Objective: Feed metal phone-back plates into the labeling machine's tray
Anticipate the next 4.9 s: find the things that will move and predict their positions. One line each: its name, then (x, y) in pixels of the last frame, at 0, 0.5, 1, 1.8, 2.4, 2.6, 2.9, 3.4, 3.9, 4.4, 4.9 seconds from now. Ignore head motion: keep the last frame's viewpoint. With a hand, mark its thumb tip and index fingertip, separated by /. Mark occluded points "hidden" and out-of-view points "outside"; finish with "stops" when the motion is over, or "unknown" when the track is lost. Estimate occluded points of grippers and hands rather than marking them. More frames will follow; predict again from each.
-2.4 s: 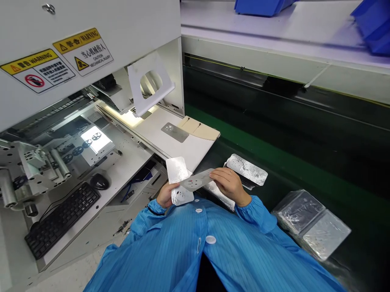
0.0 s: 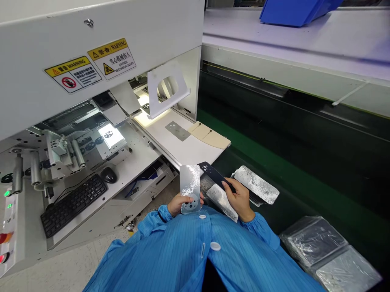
metal phone-back plate: (216, 176) (207, 160) (195, 149) (194, 144) (191, 140) (191, 140) (188, 138) stops
metal phone-back plate: hidden hidden hidden hidden hidden hidden hidden hidden (199, 186) (207, 187) (214, 181)
shiny metal phone-back plate: (190, 189) (187, 188) (181, 188) (178, 189) (176, 188) (176, 188) (176, 188) (182, 184) (190, 185) (189, 189) (191, 190)
left hand: (193, 200)/(200, 193) (191, 198)/(198, 192) (185, 198)/(193, 187) (182, 199)/(190, 194) (180, 198)/(187, 189) (180, 198)/(187, 188) (180, 198)/(187, 188) (182, 187)/(191, 185) (189, 182)/(195, 183) (187, 185)/(192, 187) (190, 185)/(193, 189)
right hand: (224, 183)/(221, 179) (218, 168)/(214, 164) (198, 163)/(197, 156) (189, 162)/(193, 152) (187, 159)/(192, 150) (187, 159)/(192, 150) (187, 159)/(191, 149) (203, 172)/(193, 163) (210, 183)/(200, 182) (222, 187)/(216, 186) (224, 186)/(223, 187)

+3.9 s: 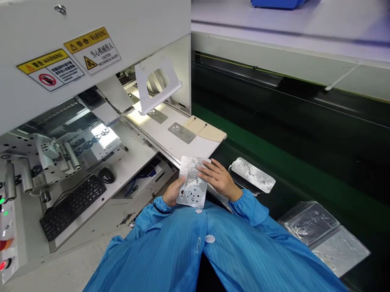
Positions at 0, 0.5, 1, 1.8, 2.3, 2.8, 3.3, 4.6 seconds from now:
metal phone-back plate: (182, 133) (182, 133) (182, 133) (182, 133) (182, 133) (182, 133) (182, 133) (163, 119)
metal phone-back plate: (196, 180) (204, 180) (211, 174) (215, 172) (203, 183) (204, 188) hidden hidden
shiny metal phone-back plate: (187, 180) (186, 184) (188, 185) (191, 185) (194, 184) (197, 190) (186, 183) (156, 183)
left hand: (186, 177)/(192, 177) (184, 180)/(190, 181) (187, 180)/(191, 184) (190, 181)/(193, 183) (191, 178)/(194, 182) (198, 184)/(202, 187) (181, 181)/(184, 183) (152, 182)/(157, 185)
right hand: (206, 177)/(197, 176) (219, 179)/(213, 179) (221, 179)/(220, 179) (222, 177)/(222, 177) (221, 183)/(215, 184) (219, 186)/(212, 187) (204, 156)/(195, 149) (165, 129)/(173, 118)

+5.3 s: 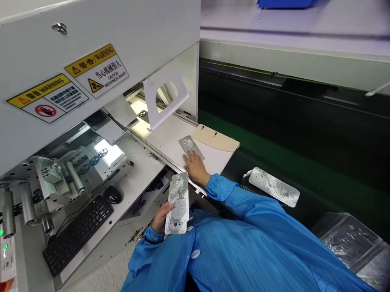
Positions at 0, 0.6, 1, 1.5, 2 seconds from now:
metal phone-back plate: (191, 148) (189, 143) (188, 142) (188, 142) (185, 141)
right hand: (187, 164)/(185, 156) (189, 157)/(186, 151) (188, 155)/(185, 150) (189, 155)/(185, 149) (193, 167)/(184, 160)

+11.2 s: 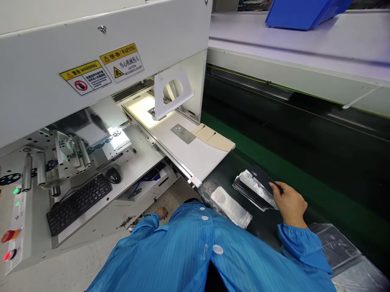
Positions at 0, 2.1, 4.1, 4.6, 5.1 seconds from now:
shiny metal phone-back plate: (261, 176) (205, 154) (204, 147) stops
right hand: (271, 183)/(273, 182) (203, 166)/(202, 158) (206, 171)/(207, 168) (228, 213)/(235, 201) (227, 217)/(234, 200)

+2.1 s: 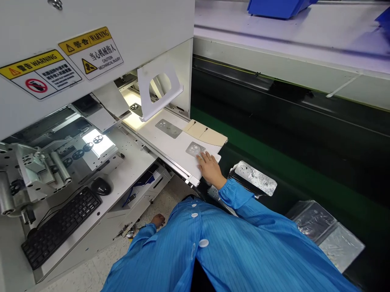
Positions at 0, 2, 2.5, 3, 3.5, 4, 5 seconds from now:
stack of shiny phone-back plates: (221, 200) (221, 200) (221, 200) (227, 198) (224, 200) (237, 201) (243, 202)
right hand: (199, 164)/(197, 156) (204, 170)/(203, 166) (227, 206)/(232, 193) (226, 210)/(231, 193) (233, 203)/(232, 199) (251, 209)/(248, 199) (252, 202)/(251, 199)

